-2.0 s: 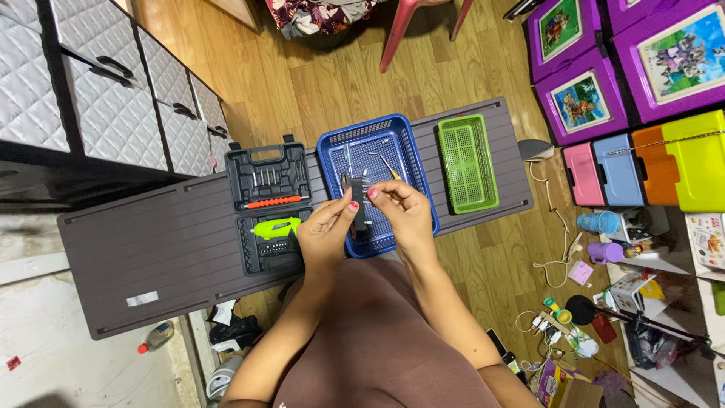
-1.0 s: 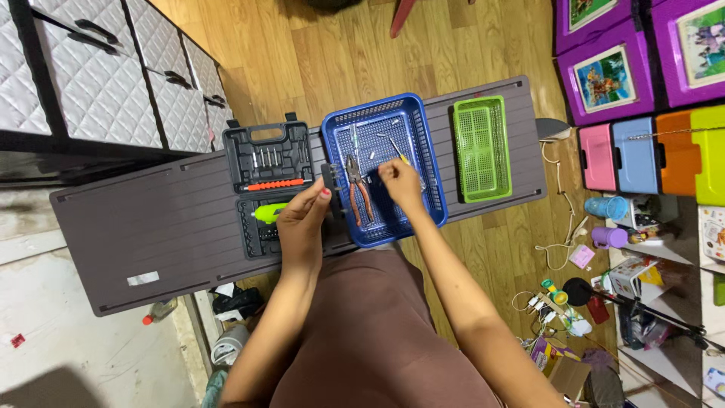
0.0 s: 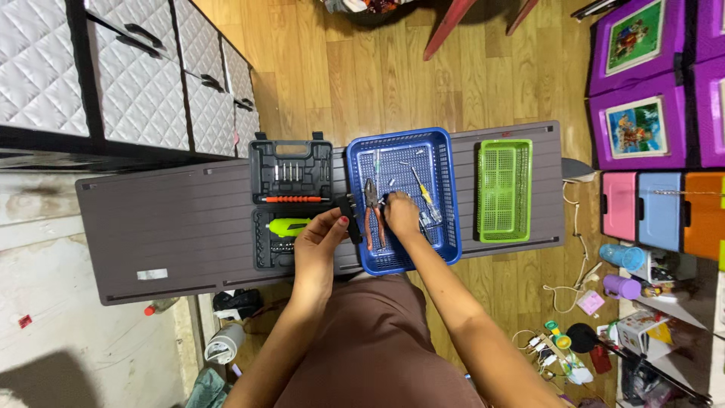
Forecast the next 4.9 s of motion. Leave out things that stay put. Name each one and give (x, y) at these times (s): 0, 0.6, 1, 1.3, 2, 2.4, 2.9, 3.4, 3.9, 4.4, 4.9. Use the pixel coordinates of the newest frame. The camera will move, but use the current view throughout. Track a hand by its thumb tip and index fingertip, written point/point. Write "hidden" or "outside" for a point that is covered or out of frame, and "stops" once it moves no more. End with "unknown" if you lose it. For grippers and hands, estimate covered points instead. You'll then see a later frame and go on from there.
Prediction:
black bit holder strip: (350, 220) (387, 230) (396, 240) (399, 240) (398, 247) (397, 244) (402, 248) (377, 233) (365, 218) (366, 209) (377, 207)
small metal screwdriver bit: (384, 201) (405, 226) (410, 239) (411, 240) (407, 242) (408, 241) (412, 242) hidden hidden hidden hidden
small metal screwdriver bit: hidden hidden hidden hidden hidden hidden hidden hidden hidden (386, 202) (408, 190)
left hand: (343, 220)/(345, 212) (380, 235)/(386, 223) (391, 242)/(394, 230) (393, 244)/(395, 231) (395, 250)/(395, 235) (392, 247)/(393, 232) (399, 251)/(398, 236) (369, 235)/(370, 224) (355, 218)/(361, 212) (359, 213)/(357, 199) (372, 211)/(375, 199)
right hand: (388, 204)/(391, 202) (417, 233)/(414, 223) (420, 239)/(436, 219) (417, 242)/(443, 222) (410, 245)/(437, 222) (413, 246)/(450, 220) (415, 244)/(452, 219) (413, 207)/(414, 201) (397, 218)/(394, 210) (397, 213)/(394, 206) (416, 195)/(411, 189)

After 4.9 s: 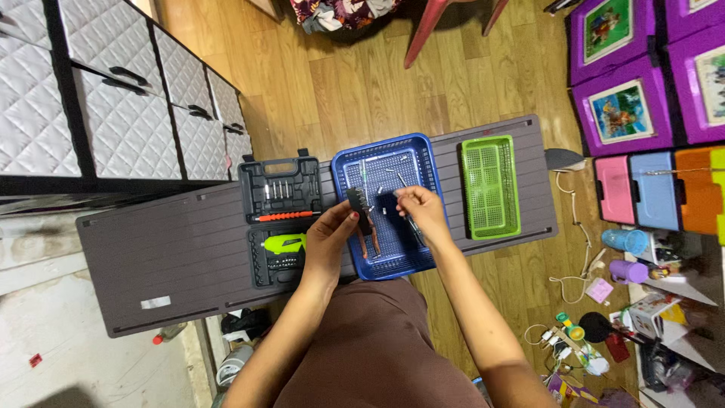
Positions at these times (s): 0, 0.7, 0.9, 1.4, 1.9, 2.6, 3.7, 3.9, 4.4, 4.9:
black bit holder strip: (359, 212) (377, 232) (380, 238) (381, 247) (384, 257) (378, 245) (299, 250) (308, 246) (317, 238) (314, 234)
orange-handled pliers: (368, 228) (368, 228) (368, 228) (368, 228) (368, 228) (368, 228) (359, 216) (367, 215) (408, 182) (410, 187)
small metal screwdriver bit: (392, 194) (389, 238) (390, 245) (389, 255) (392, 262) (385, 258) hidden hidden hidden hidden
left hand: (354, 216)/(357, 205) (372, 237)/(372, 222) (374, 243)/(375, 226) (376, 253)/(374, 240) (372, 261)/(382, 252) (368, 253)/(377, 238) (295, 259)/(296, 247) (304, 254)/(304, 241) (312, 247)/(311, 235) (313, 245)/(312, 234)
right hand: (400, 198)/(395, 193) (397, 238)/(403, 219) (397, 244)/(412, 221) (392, 255)/(411, 236) (396, 266)/(409, 240) (389, 260)/(406, 233) (371, 234)/(374, 230) (381, 233)/(383, 230) (414, 201)/(425, 197) (371, 252)/(364, 248)

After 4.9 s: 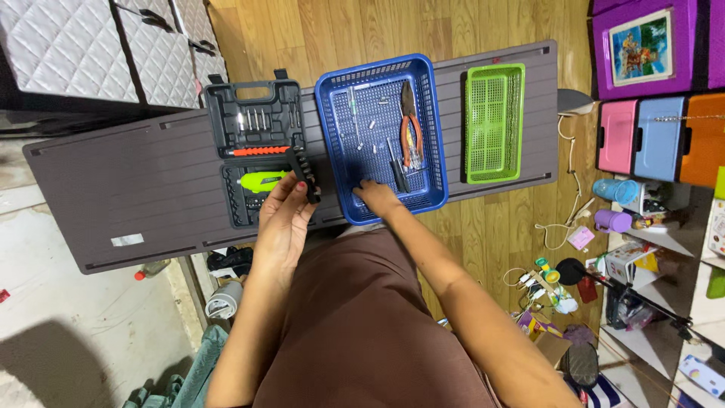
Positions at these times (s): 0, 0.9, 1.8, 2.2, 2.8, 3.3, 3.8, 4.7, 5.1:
black bit holder strip: (302, 176) (355, 180) (380, 186) (381, 191) (377, 200) (337, 167) (303, 165) (317, 163) (339, 172)
small metal screwdriver bit: hidden (391, 187) (390, 198) (393, 203) (387, 212) hidden hidden hidden hidden
left hand: (301, 189)/(299, 175) (351, 193)/(358, 177) (371, 199)/(378, 181) (374, 203)/(387, 184) (369, 210)/(385, 197) (331, 180)/(348, 158) (298, 178)/(299, 162) (315, 172)/(316, 158) (335, 183)/(339, 166)
right hand: (366, 197)/(358, 193) (400, 192)/(400, 181) (399, 200)/(397, 194) (400, 204)/(399, 200) (391, 212)/(392, 210) (371, 173)/(371, 167) (371, 198)/(368, 195) (375, 184)/(377, 173) (397, 178)/(397, 171)

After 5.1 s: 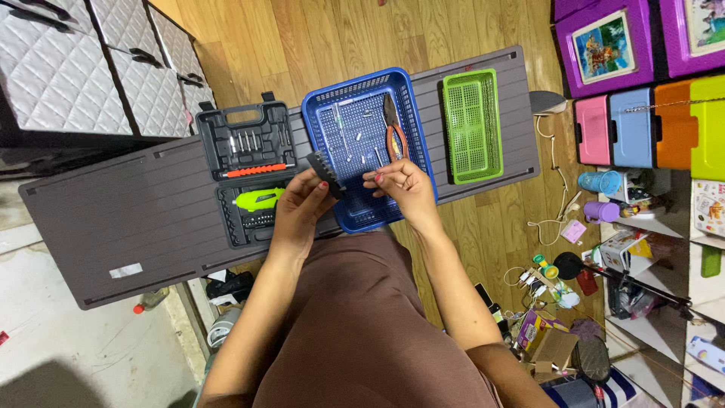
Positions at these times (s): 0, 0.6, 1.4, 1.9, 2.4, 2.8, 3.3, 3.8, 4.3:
black bit holder strip: (325, 176) (340, 187) (346, 185) (352, 185) (345, 178) (315, 170) (308, 176) (315, 169) (332, 159)
small metal screwdriver bit: (369, 176) (355, 194) (355, 198) (359, 200) (351, 191) hidden hidden hidden hidden
left hand: (322, 185)/(324, 170) (338, 197)/(339, 181) (337, 197)/(348, 181) (342, 198)/(353, 183) (339, 193)/(342, 178) (311, 178)/(316, 168) (307, 183)/(311, 175) (313, 177)/(318, 169) (329, 170)/(329, 159)
right hand: (380, 178)/(379, 171) (364, 195)/(362, 191) (359, 199)/(355, 196) (363, 201)/(361, 202) (351, 191)/(351, 193) (369, 148)/(369, 140) (370, 123)/(371, 117) (372, 140)/(366, 131) (370, 169)/(367, 166)

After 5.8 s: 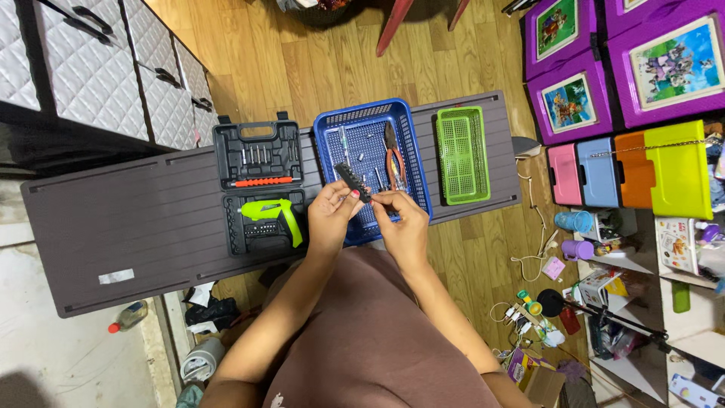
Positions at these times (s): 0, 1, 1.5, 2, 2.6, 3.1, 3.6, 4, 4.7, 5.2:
black bit holder strip: (353, 184) (355, 196) (380, 202) (376, 230) (302, 253) (250, 236) (256, 238) stops
left hand: (355, 193)/(355, 184) (357, 200)/(356, 200) (386, 209)/(380, 199) (369, 239)/(363, 229) (290, 263)/(283, 256) (238, 241)/(235, 236) (243, 243)/(241, 237) stops
right hand: (375, 202)/(376, 196) (380, 206)/(385, 192) (406, 208)/(411, 188) (402, 225)/(399, 215) (320, 249)/(320, 243) (267, 238)/(267, 231) (271, 238)/(272, 234) (274, 239)/(274, 237) stops

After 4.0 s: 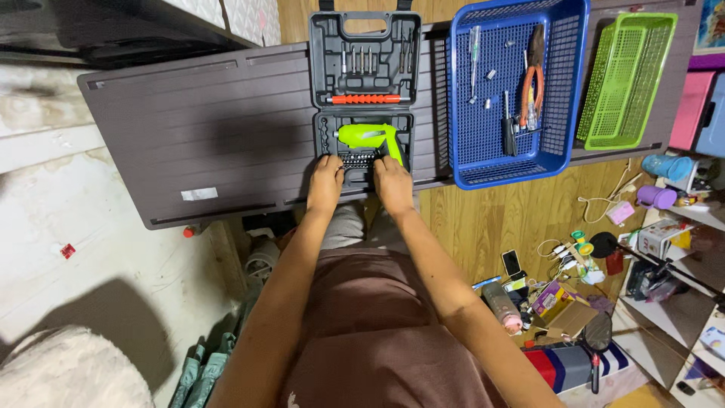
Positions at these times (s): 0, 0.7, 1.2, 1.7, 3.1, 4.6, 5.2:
left hand: (341, 169)/(339, 164) (341, 169)/(339, 168) (338, 166)/(338, 167) (340, 187)/(342, 162) (347, 189)/(353, 162) (338, 188)/(337, 165) (327, 189)/(335, 169)
right hand: (377, 171)/(377, 168) (376, 170)/(376, 171) (378, 171)/(375, 169) (374, 191)/(377, 163) (372, 195)/(366, 164) (380, 189)/(377, 164) (394, 194)/(378, 166)

